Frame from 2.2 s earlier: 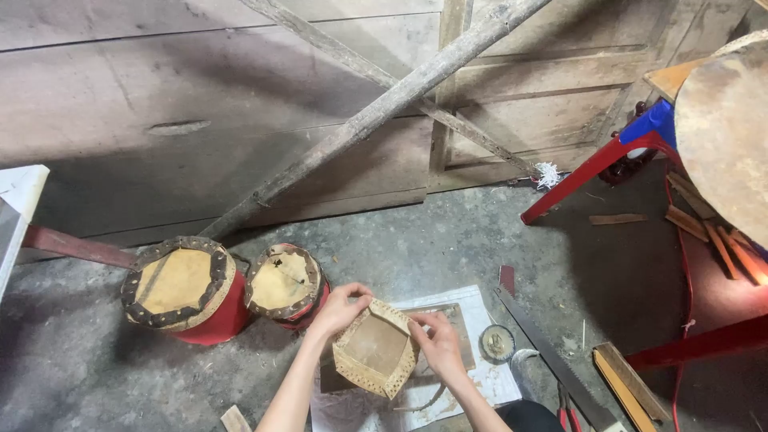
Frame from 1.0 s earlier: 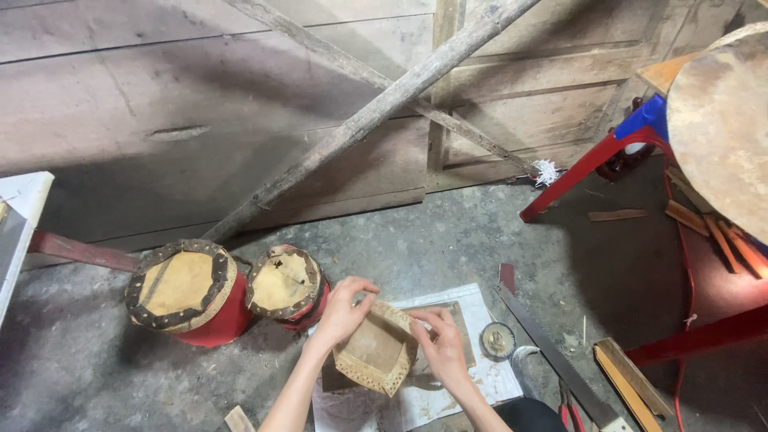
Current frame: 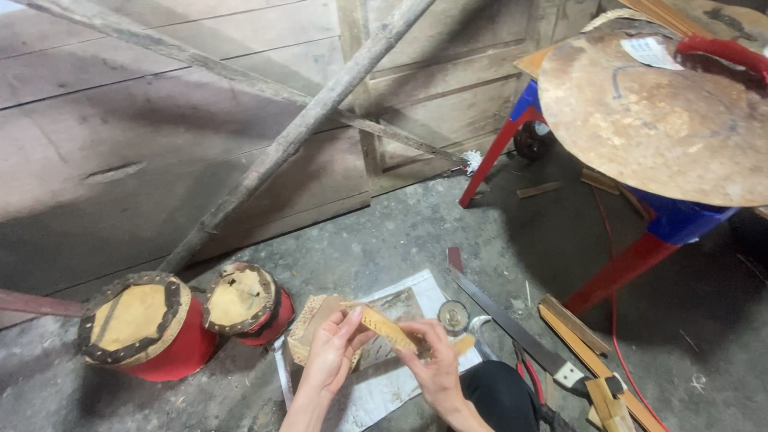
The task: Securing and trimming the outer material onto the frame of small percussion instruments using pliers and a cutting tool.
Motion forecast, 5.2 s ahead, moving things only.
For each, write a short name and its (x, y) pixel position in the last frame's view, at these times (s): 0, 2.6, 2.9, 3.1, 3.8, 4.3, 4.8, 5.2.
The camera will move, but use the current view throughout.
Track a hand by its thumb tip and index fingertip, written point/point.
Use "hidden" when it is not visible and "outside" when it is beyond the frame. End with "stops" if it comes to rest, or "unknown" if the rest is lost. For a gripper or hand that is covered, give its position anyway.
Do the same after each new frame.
perforated tan hide strip: (390, 330) hidden (348, 392) (352, 378) (331, 322) (279, 349) (290, 350) (293, 346)
red and black combination pliers: hidden outside outside outside (403, 271) (341, 308) (364, 306) (362, 315)
right hand: (393, 350)/(397, 328) (518, 401)/(554, 397) outside (541, 426)/outside (407, 274)/(377, 273) (353, 331)/(341, 329) (370, 330)/(353, 314) (376, 342)/(362, 303)

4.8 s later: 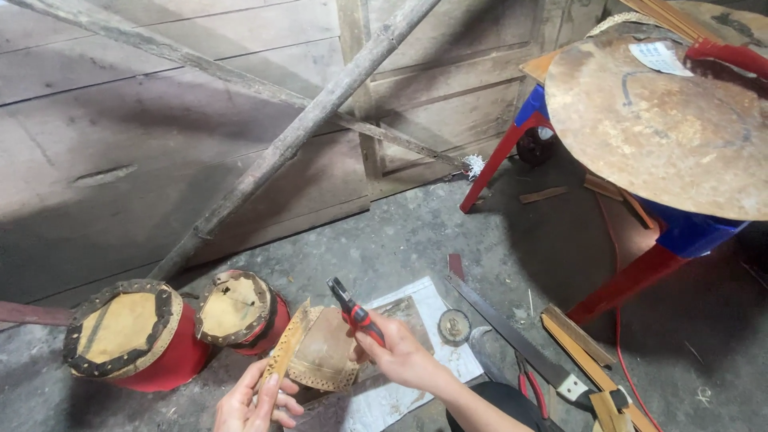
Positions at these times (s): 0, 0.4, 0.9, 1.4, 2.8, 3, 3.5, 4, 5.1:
perforated tan hide strip: (281, 358) (283, 355) (298, 361) (307, 362) (351, 363) (339, 354) (330, 366) (333, 355) (344, 351)
red and black combination pliers: (356, 314) (354, 324) (339, 353) (348, 363) (394, 370) (381, 362) (381, 376) (391, 407) (392, 373)
left hand: (273, 381)/(281, 360) (282, 378)/(283, 346) (303, 385)/(301, 345) (314, 391)/(307, 357) (352, 394)/(353, 358) (345, 389)/(341, 353) (339, 389)/(340, 350) (330, 384)/(334, 354) (344, 392)/(339, 355)
right hand: (362, 339)/(345, 323) (368, 352)/(354, 312) (368, 377)/(351, 328) (371, 374)/(363, 351) (413, 396)/(408, 354) (402, 382)/(396, 349) (391, 400)/(397, 411) (413, 430)/(385, 396) (418, 394)/(406, 362)

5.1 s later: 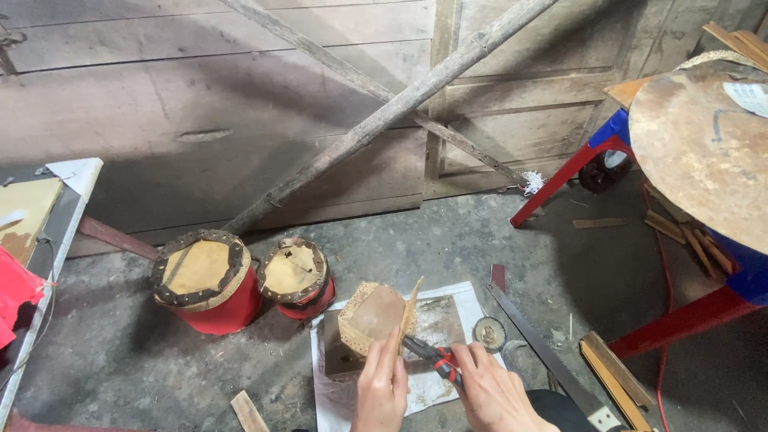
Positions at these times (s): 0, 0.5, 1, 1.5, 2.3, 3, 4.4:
red and black combination pliers: (439, 359) (442, 361) (440, 367) (444, 374) (454, 375) (432, 342) (455, 348)
left hand: (398, 365)/(398, 330) (396, 365)/(400, 330) (396, 367)/(397, 329) (397, 370)/(404, 334) (404, 367)/(412, 345) (398, 357)/(402, 326) (403, 365)/(406, 323)
right hand: (462, 383)/(455, 352) (465, 387)/(456, 351) (456, 389)/(450, 366) (456, 395)/(455, 392) (475, 402)/(463, 367) (463, 351)/(459, 327) (493, 358)/(480, 327)

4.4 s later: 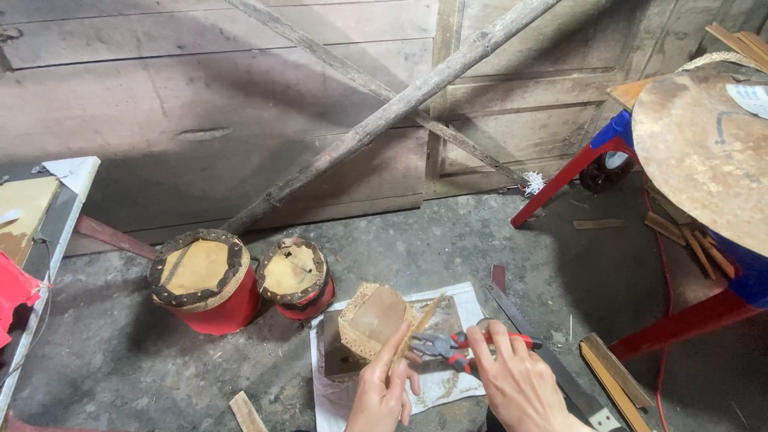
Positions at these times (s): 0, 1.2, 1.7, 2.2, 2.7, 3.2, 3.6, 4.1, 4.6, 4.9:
perforated tan hide strip: (412, 336) (422, 343) (418, 344) (411, 339) (404, 338) (410, 329) (428, 359) (426, 351) (423, 349) (420, 349)
red and black combination pliers: (455, 348) (491, 382) (465, 343) (450, 336) (440, 344) (457, 351) (477, 381) (501, 385) (482, 367) (473, 351)
left hand: (403, 365)/(406, 323) (413, 367)/(421, 336) (416, 366)/(418, 332) (414, 364)/(410, 325) (410, 368)/(406, 321) (401, 373)/(409, 320) (403, 382)/(431, 358) (410, 373)/(426, 350) (412, 369)/(420, 342) (413, 372)/(417, 336)
right hand: (494, 358)/(480, 327) (513, 400)/(512, 399) (498, 355)/(487, 317) (487, 337)/(481, 309) (466, 341)/(472, 328) (470, 372)/(480, 366) (484, 396)/(509, 416) (522, 406)/(536, 408) (520, 383)/(505, 356) (509, 358)/(493, 326)

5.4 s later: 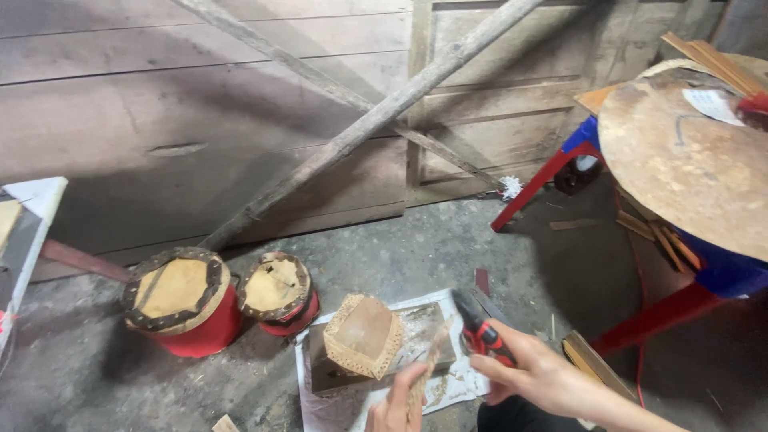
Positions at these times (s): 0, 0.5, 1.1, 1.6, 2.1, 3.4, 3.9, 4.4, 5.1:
perforated tan hide strip: (425, 370) (439, 377) (434, 388) (433, 391) (440, 391) (360, 338) (325, 317) (318, 328) (319, 331)
red and black combination pliers: (481, 334) (475, 341) (461, 343) (456, 349) (456, 361) (401, 312) (386, 357) (366, 349) (355, 319)
left hand: (417, 396)/(419, 366) (455, 413)/(435, 377) (434, 397)/(435, 394) (431, 401)/(435, 395) (429, 405)/(429, 395) (357, 340)/(356, 325) (324, 324)/(322, 317) (319, 335)/(318, 328) (326, 345)/(323, 340)
right hand: (479, 361)/(472, 351) (457, 374)/(456, 360) (444, 379)/(450, 371) (441, 384)/(448, 381) (451, 394)/(450, 376) (411, 326)/(402, 302) (387, 382)/(387, 382) (355, 373)/(351, 369) (333, 339)/(336, 328)

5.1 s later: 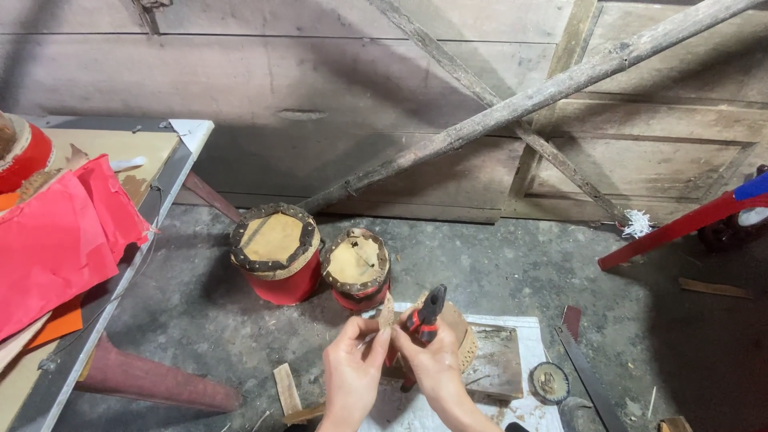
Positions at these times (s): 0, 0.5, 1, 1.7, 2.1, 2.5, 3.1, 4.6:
perforated tan hide strip: (385, 322) (367, 319) (363, 326) (374, 323) (385, 335) (368, 323) (374, 343) (366, 361)
red and black combination pliers: (422, 322) (418, 328) (403, 336) (396, 339) (414, 324) (413, 328) (410, 331) (406, 361)
left hand: (388, 337)/(387, 331) (365, 333)/(366, 331) (362, 340)/(358, 342) (371, 344)/(372, 330) (377, 351)/(380, 331) (365, 341)/(364, 332) (361, 337)/(357, 346) (358, 330)/(368, 331)
right hand: (396, 333)/(402, 323) (389, 338)/(395, 330) (383, 355)/(386, 334) (381, 354)/(383, 321) (389, 335)/(381, 332) (380, 340)/(385, 335) (377, 343)/(383, 335) (379, 377)/(381, 381)

